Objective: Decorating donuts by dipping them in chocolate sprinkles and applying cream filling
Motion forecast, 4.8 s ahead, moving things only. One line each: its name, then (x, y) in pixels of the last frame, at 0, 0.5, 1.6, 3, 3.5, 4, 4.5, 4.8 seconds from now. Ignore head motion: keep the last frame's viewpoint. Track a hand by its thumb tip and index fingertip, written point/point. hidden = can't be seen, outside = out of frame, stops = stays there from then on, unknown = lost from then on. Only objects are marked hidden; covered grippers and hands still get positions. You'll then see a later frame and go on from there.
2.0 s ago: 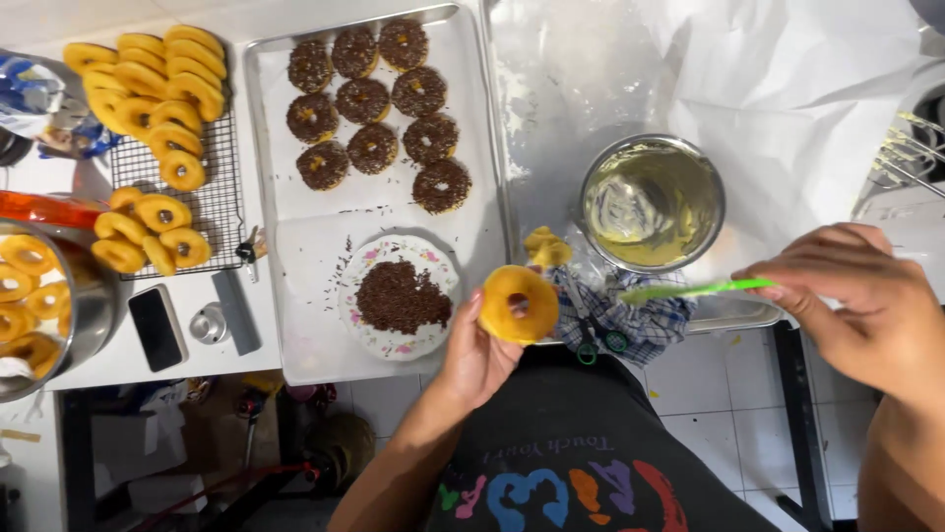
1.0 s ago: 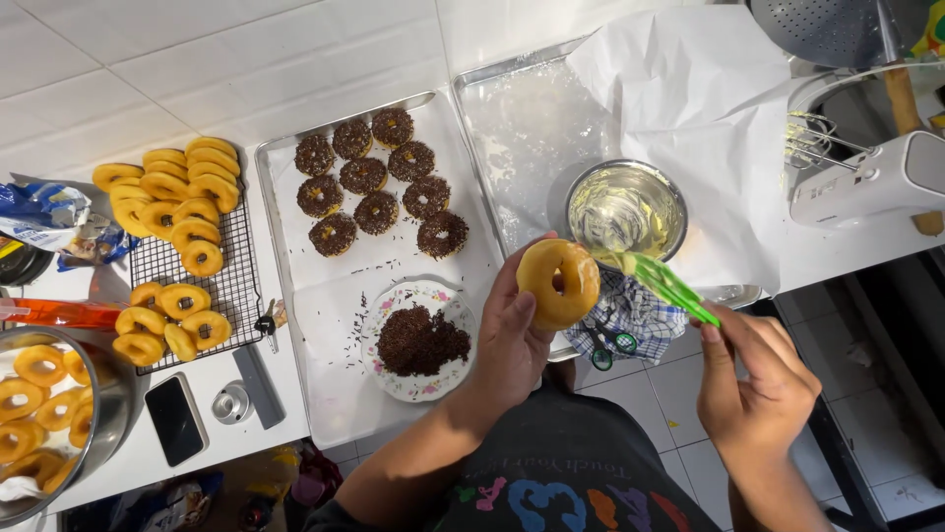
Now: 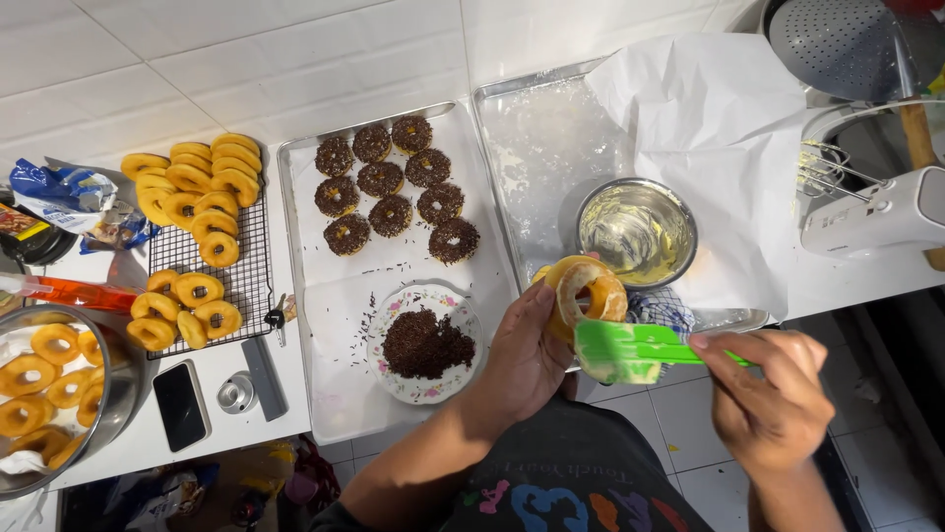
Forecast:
ring donut (cream and sprinkle topping): (585, 299) (588, 310) (593, 315) (586, 305) (570, 302) (583, 278) (552, 268) (535, 272)
green spatula: (654, 349) (713, 349) (696, 306) (693, 319) (690, 318) (739, 306) (628, 298) (636, 284)
left hand: (550, 289)/(591, 261) (546, 287)/(598, 281) (550, 277)/(612, 283) (544, 300)/(571, 267) (522, 286)/(585, 277) (535, 269)/(579, 231) (511, 272)/(543, 230) (490, 275)/(528, 233)
right hand: (723, 344)/(696, 343) (795, 334)/(766, 339) (788, 302)/(755, 299) (788, 348)/(755, 327) (738, 324)/(734, 325) (743, 331)/(768, 320) (673, 326)/(676, 311) (685, 307)/(677, 292)

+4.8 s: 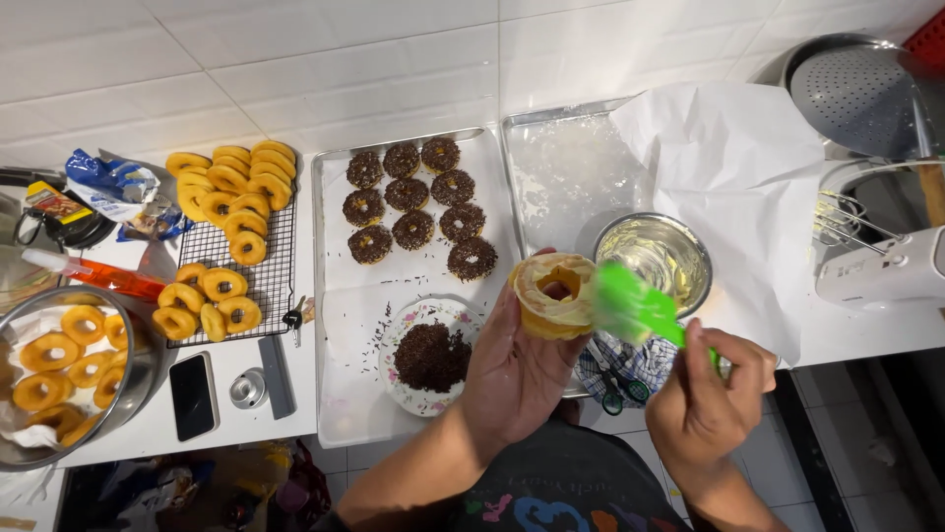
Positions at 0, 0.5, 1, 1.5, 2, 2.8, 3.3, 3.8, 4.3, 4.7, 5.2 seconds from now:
ring donut (cream and sprinkle topping): (557, 293) (541, 282) (547, 288) (552, 316) (553, 312) (471, 347) outside outside (323, 420) (396, 377) (437, 360)
green spatula: (653, 313) (635, 322) (674, 286) (623, 262) (665, 231) (666, 277) (598, 288) (482, 308) stops
left hand: (514, 292)/(552, 255) (518, 300)/(516, 254) (519, 303)/(512, 267) (537, 334)/(527, 284) (515, 326)/(523, 286) (443, 368)/(445, 341) outside outside/(70, 527) (302, 419)/(314, 401) (377, 373)/(383, 362) (420, 355)/(433, 341)
right hand: (699, 341)/(692, 325) (676, 338)/(676, 330) (755, 304)/(725, 285) (719, 263)/(661, 248) (752, 250)/(708, 227) (715, 287)/(701, 262) (255, 464)/(237, 423) (229, 420)/(238, 374) (428, 387)/(428, 356) (453, 367)/(447, 361) (439, 364)/(438, 355)

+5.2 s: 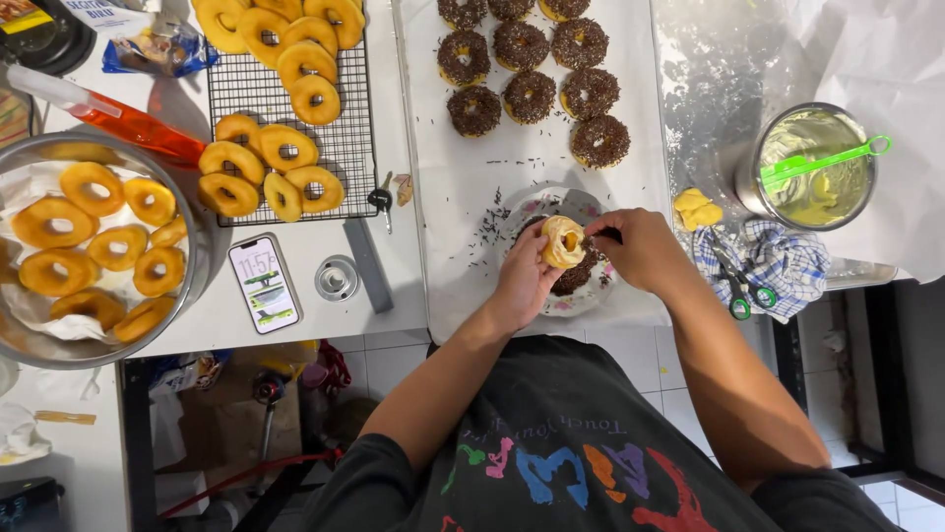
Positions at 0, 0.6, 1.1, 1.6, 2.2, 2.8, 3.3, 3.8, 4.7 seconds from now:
right hand: (596, 247)/(591, 238) (582, 237)/(571, 232) (605, 249)/(595, 237) (578, 274)/(573, 263) (588, 253)/(580, 245) (575, 250)/(570, 244) (576, 243)/(569, 236) (582, 257)/(574, 249) (571, 277)/(571, 261)

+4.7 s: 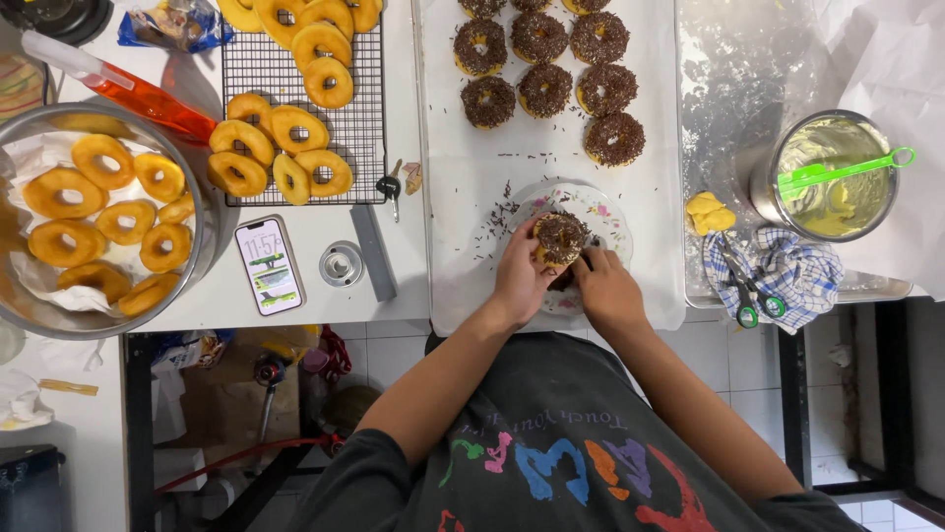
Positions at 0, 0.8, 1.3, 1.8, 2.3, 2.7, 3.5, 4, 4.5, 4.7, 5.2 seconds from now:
left hand: (538, 237)/(547, 214) (532, 242)/(542, 213) (528, 242)/(539, 219) (539, 246)/(553, 230) (526, 240)/(543, 224) (517, 230)/(543, 217) (525, 233)/(552, 222) (506, 223)/(543, 220) (506, 224)/(545, 222) (508, 225)/(548, 222) (516, 223)/(551, 219)
right hand: (575, 277)/(576, 261) (581, 268)/(583, 237) (584, 253)/(579, 244) (581, 246)/(558, 227) (557, 286)/(571, 265) (583, 256)/(580, 249) (551, 304)/(558, 240) (572, 276)/(574, 264) (600, 248)/(592, 237) (606, 253)/(589, 239) (577, 267)/(580, 226)

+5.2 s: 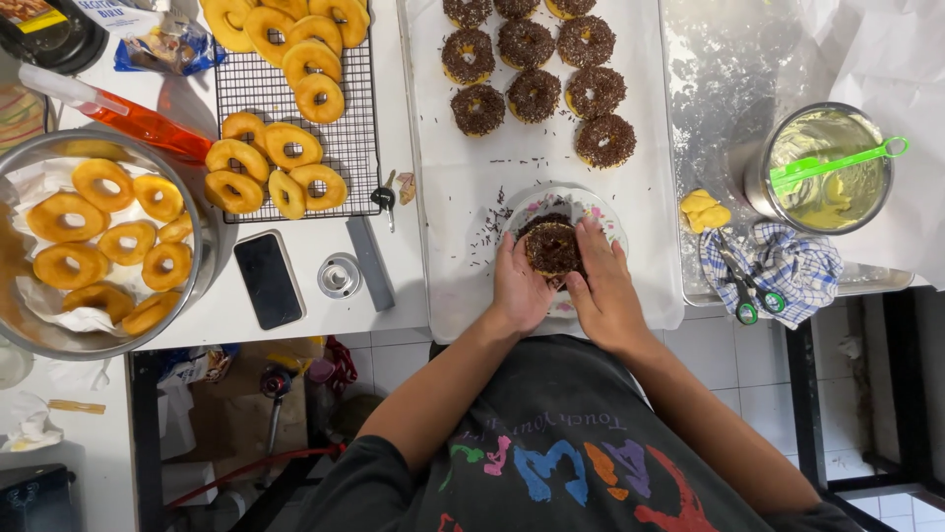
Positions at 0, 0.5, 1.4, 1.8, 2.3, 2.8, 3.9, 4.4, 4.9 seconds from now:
ring donut (cream and sprinkle topping): (552, 250) (541, 250) (551, 254) (551, 248) (545, 241) (548, 246) (566, 258) (610, 217) (557, 143)
left hand: (509, 227)/(544, 222) (497, 229)/(529, 222) (513, 231)/(550, 228) (525, 229)/(552, 217) (506, 228)/(539, 220) (515, 226)/(550, 221) (537, 220)/(564, 219) (555, 266)/(561, 241) (564, 299)/(567, 284)
right hand: (569, 270)/(571, 229) (554, 280)/(564, 270) (592, 248)/(568, 236) (556, 278)/(568, 266) (576, 248)/(571, 240) (539, 289)/(542, 239) (556, 287)/(576, 202) (598, 245)/(633, 165) (550, 172)/(554, 84)

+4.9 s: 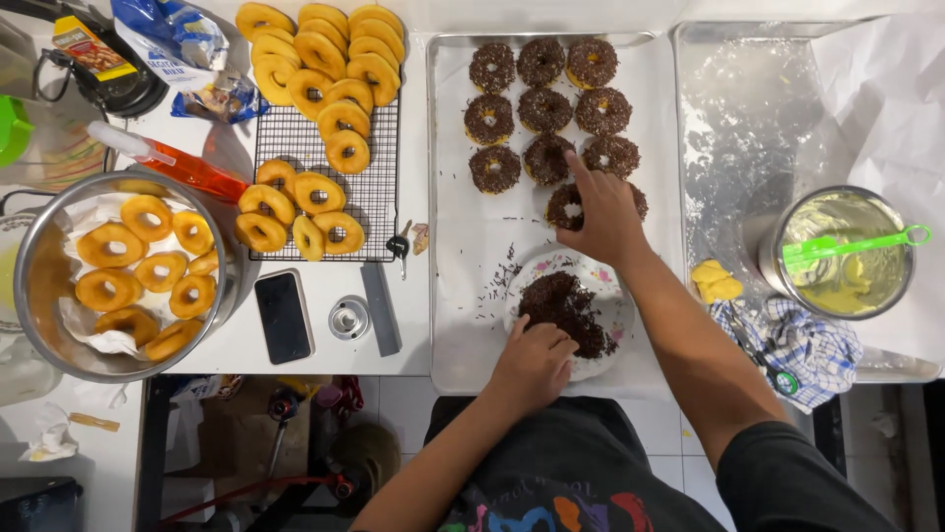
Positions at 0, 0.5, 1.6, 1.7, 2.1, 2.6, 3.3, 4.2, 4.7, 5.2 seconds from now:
green spatula: (850, 247) (850, 247) (850, 247) (850, 247) hidden hidden hidden (832, 249) (815, 234) (830, 260)
plain golden ring donut: (343, 121) (343, 121) (343, 121) (343, 121) (343, 121) (342, 121) (377, 239) (671, 337) (785, 330) (737, 316)
left hand: (569, 361)/(573, 346) (568, 355)/(571, 340) (543, 349)/(548, 359) (544, 362)/(552, 369) (462, 350)/(477, 343) (318, 396)/(325, 382) (294, 288)/(361, 249) (662, 308)/(705, 303) (782, 306)/(826, 289) (723, 288)/(754, 284)
right hand: (563, 236)/(571, 156) (560, 232)/(568, 172) (600, 341)/(603, 314) (590, 345)/(596, 312) (494, 235)/(496, 212) (348, 119)/(328, 93) (371, 272)/(369, 276) (888, 275)/(873, 243) (893, 245)/(863, 227) (893, 261)/(885, 270)

